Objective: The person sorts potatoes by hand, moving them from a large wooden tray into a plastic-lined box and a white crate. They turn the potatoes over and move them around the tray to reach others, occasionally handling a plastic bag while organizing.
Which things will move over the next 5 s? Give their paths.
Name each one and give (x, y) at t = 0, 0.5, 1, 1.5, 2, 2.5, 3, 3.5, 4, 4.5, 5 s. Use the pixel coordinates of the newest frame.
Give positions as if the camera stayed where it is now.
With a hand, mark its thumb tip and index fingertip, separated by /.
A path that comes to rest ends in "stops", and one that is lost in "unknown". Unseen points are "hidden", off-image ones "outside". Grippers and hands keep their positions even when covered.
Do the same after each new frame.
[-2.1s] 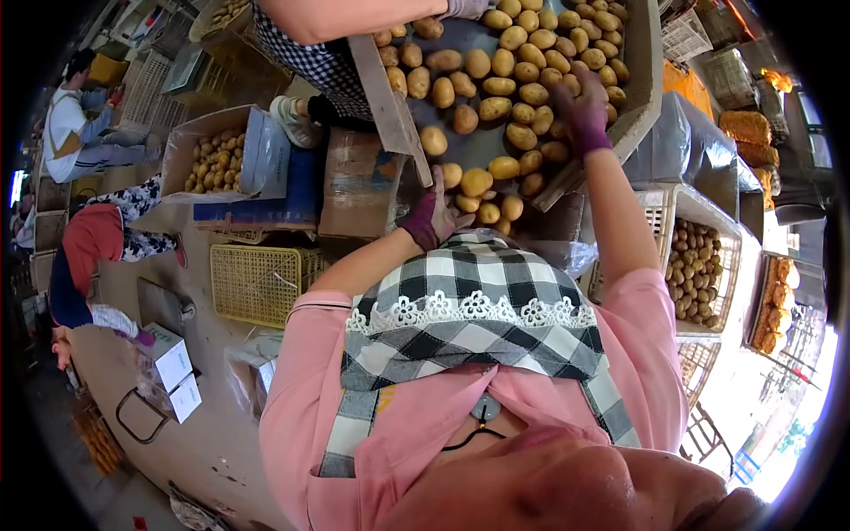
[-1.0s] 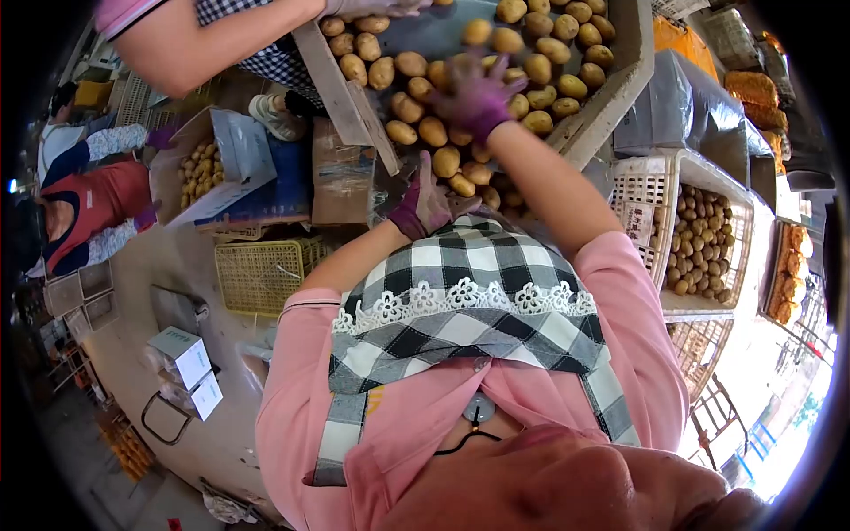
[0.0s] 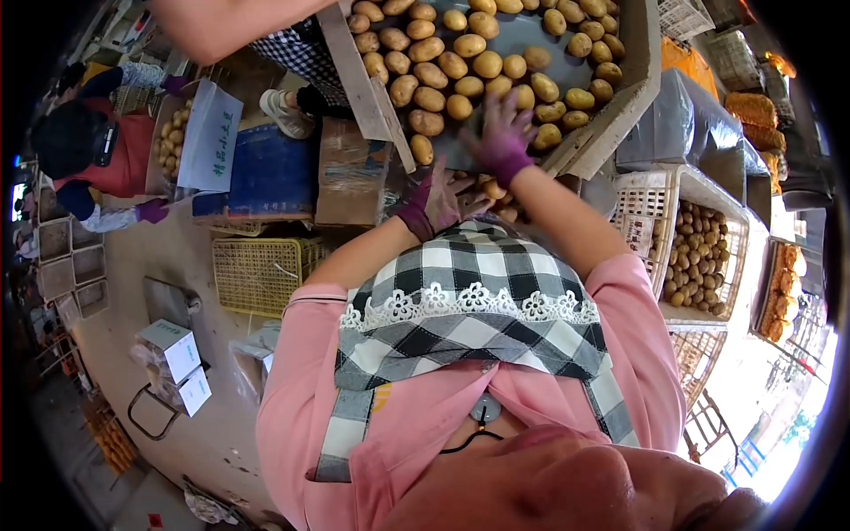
left hand: (439, 156)/(470, 164) (438, 155)/(475, 169) (441, 142)/(483, 161) (440, 150)/(479, 168) (457, 151)/(481, 166) (442, 179)/(450, 174) (420, 144)/(458, 157) (416, 150)/(441, 160) (439, 138)/(476, 191) (438, 141)/(475, 170) (431, 152)/(454, 169)
right hand: (463, 133)/(496, 95) (448, 118)/(449, 96) (694, 204)/(711, 199) (529, 137)/(526, 123) (519, 102)/(511, 79) (543, 74)/(549, 54) (462, 191)/(463, 153) (515, 136)/(512, 111) (540, 101)/(539, 93) (555, 143)/(554, 123) (501, 104)/(533, 74)

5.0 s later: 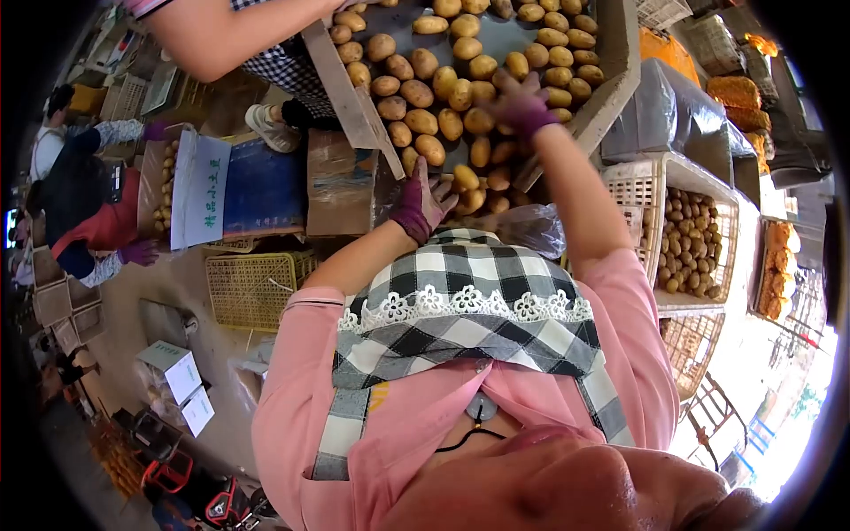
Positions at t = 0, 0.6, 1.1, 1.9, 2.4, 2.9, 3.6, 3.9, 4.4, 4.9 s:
left hand: (417, 156)/(441, 171) (424, 179)/(422, 169) (414, 160)/(435, 168) (409, 152)/(451, 172) (408, 150)/(455, 177) (405, 133)/(448, 161) (394, 145)/(432, 168) (429, 170)/(432, 171) (281, 296)/(280, 285) (351, 493)/(345, 499)
right hand: (483, 104)/(513, 72) (487, 116)/(490, 96) (495, 106)/(506, 79) (438, 102)/(440, 84) (489, 59)/(498, 39) (430, 113)/(418, 78) (439, 156)/(444, 119) (455, 160)/(452, 119) (449, 155)/(451, 116) (437, 141)/(447, 99)

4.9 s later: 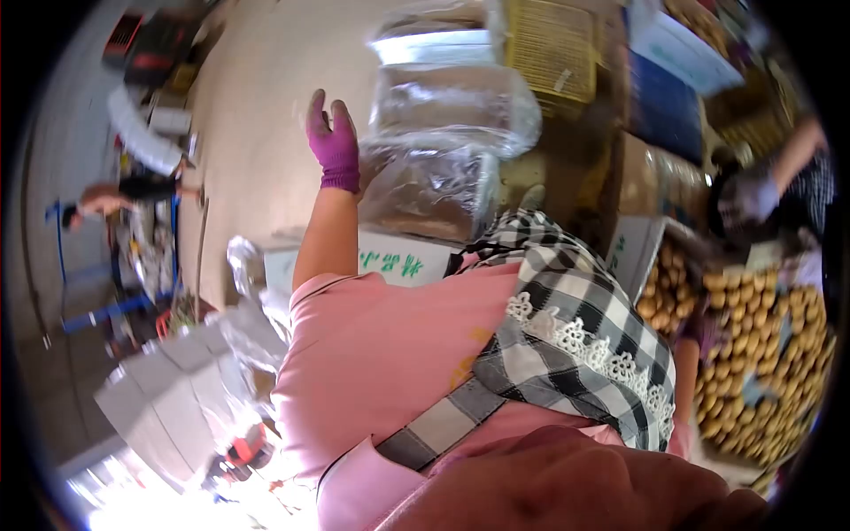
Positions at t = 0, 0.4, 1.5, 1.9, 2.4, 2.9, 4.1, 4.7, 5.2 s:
white cardboard box with clear plastic liner: (361, 263) (402, 287) (540, 75) (665, 255) (662, 265) (678, 300) (704, 343) stops
left hand: (340, 103)/(324, 95) (273, 237)/(245, 266) (577, 176)/(581, 165) (599, 313)/(597, 307) (647, 251)/(656, 240) (678, 234)/(676, 227) (716, 333)/(707, 324) (697, 299)/(688, 307) (721, 312)/(699, 330)

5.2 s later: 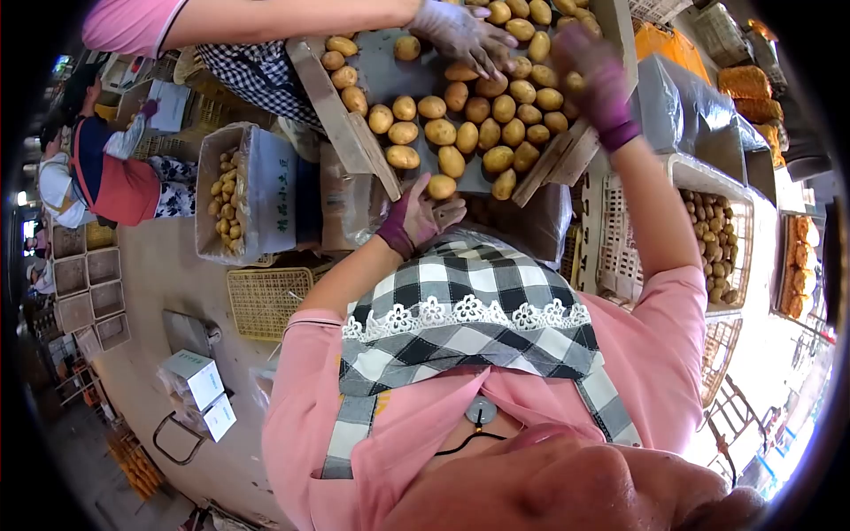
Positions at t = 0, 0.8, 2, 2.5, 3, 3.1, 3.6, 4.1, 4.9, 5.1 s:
left hand: (423, 173)/(452, 190) (401, 177)/(445, 187) (401, 179)/(438, 181) (401, 183)/(435, 188) (415, 180)/(459, 197) (409, 180)/(456, 199) (423, 190)/(431, 190) (418, 179)/(432, 189) (400, 169)/(433, 195) (409, 174)/(438, 192)
right hand: (565, 67)/(557, 33) (415, 158)/(408, 124) (446, 213)/(434, 188) (474, 169)/(477, 156) (448, 156)/(446, 129) (492, 139)/(492, 115) (463, 175)/(454, 156) (490, 86)/(502, 60) (478, 87)/(479, 82) (472, 126)/(474, 94)

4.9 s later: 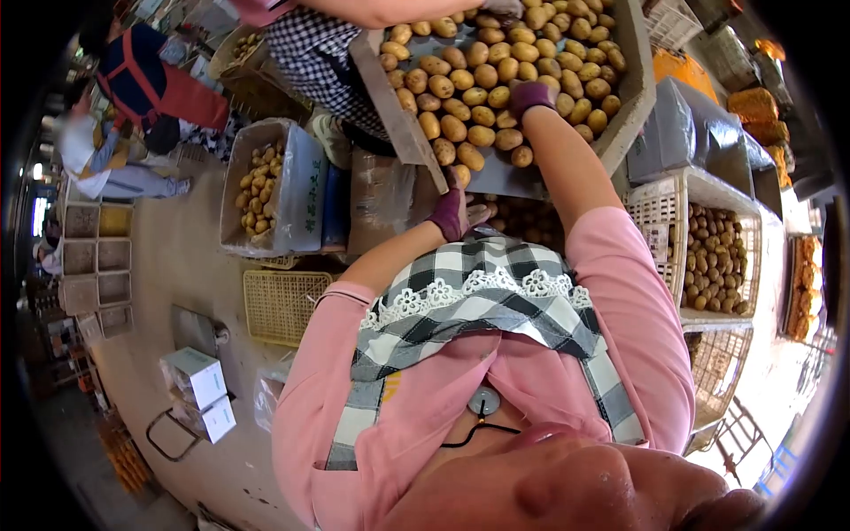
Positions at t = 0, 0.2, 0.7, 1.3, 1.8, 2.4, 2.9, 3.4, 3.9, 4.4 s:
left hand: (447, 167)/(473, 197) (454, 173)/(478, 195) (476, 198)/(486, 195) (459, 166)/(498, 179) (450, 173)/(482, 196) (470, 174)/(489, 191) (471, 184)/(490, 193) (465, 163)/(493, 192) (470, 189)/(478, 196) (452, 173)/(482, 189)
right hand: (520, 97)/(521, 93) (517, 130)/(519, 102) (532, 129)/(520, 103) (548, 150)/(526, 106) (485, 98)/(509, 67) (532, 140)/(543, 109) (485, 169)/(487, 156) (652, 131)/(651, 113) (536, 156)/(535, 140) (627, 119)/(634, 104)

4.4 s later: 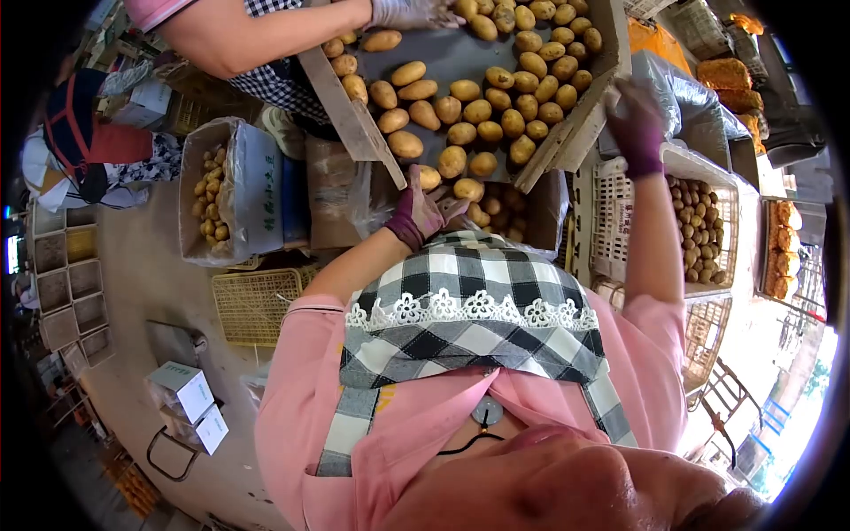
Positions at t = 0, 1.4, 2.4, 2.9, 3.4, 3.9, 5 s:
left hand: (412, 163)/(447, 175) (435, 173)/(449, 177) (425, 152)/(470, 183) (402, 164)/(437, 175) (415, 157)/(463, 169) (427, 165)/(446, 173) (410, 163)/(438, 168)
right hand: (607, 98)/(615, 81) (410, 154)/(393, 123) (620, 79)/(632, 60) (451, 175)/(431, 147) (428, 157)/(428, 116) (516, 43)/(543, 26) (472, 173)/(456, 149)

